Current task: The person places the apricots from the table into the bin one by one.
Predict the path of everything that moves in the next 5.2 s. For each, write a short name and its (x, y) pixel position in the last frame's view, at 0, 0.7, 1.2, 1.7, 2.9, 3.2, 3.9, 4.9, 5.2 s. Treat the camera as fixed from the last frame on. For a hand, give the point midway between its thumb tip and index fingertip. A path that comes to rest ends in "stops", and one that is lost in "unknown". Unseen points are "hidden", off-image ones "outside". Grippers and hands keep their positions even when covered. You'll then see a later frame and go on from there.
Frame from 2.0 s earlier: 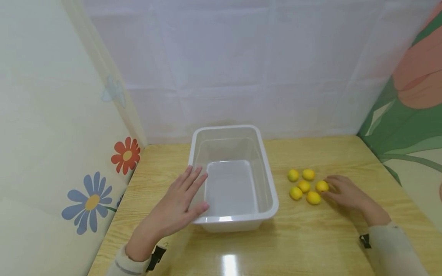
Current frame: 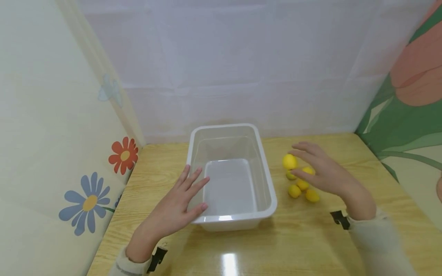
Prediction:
yellow apricot: (290, 162) (261, 172) (235, 212) stops
right hand: (283, 164) (254, 173) (249, 174) (269, 167) (297, 166) (301, 167) (301, 169) (300, 169) (299, 164)

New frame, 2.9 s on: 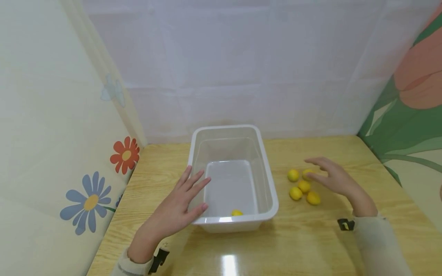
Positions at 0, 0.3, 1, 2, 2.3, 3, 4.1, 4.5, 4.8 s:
yellow apricot: (307, 174) (307, 174) (307, 174) (308, 172) (307, 166) (298, 162) (264, 167) (253, 181) (243, 207)
right hand: (299, 167) (302, 169) (302, 171) (301, 171) (300, 166) (292, 162) (258, 168) (249, 171) (256, 167)

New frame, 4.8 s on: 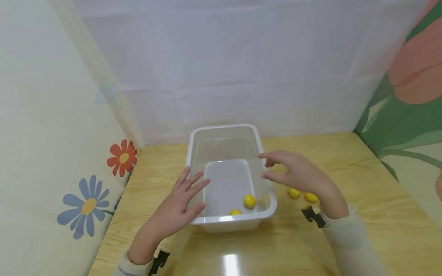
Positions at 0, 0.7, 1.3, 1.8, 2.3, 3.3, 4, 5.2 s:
yellow apricot: (311, 197) (311, 197) (311, 197) (311, 197) (311, 197) (310, 196) (312, 185) (272, 166)
right hand: (254, 166) (282, 162) (300, 175) (305, 188) (303, 195) (303, 197) (304, 186) (267, 167)

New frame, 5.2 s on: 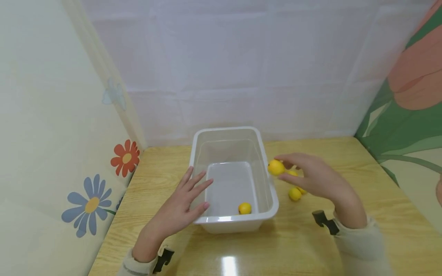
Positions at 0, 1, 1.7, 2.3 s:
yellow apricot: (276, 167) (249, 177) (236, 202) (236, 202)
right hand: (270, 169) (242, 178) (254, 172) (275, 165)

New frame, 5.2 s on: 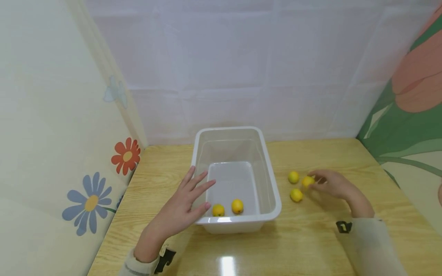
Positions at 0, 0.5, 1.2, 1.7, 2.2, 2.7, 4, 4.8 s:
yellow apricot: (308, 182) (303, 176) (292, 170) (280, 174) (266, 176) (256, 190) (254, 210) (254, 210)
right hand: (300, 182) (296, 176) (285, 171) (273, 173) (260, 176) (253, 177) (279, 165) (290, 167)

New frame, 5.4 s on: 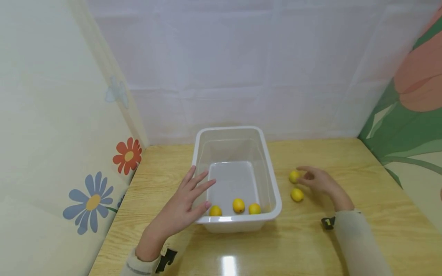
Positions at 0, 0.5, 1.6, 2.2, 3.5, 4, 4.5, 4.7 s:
yellow apricot: (294, 176) (294, 177) (294, 170) (290, 165) (247, 165) stops
right hand: (289, 173) (287, 176) (286, 169) (283, 164) (263, 172) (273, 170) (283, 174) (286, 176)

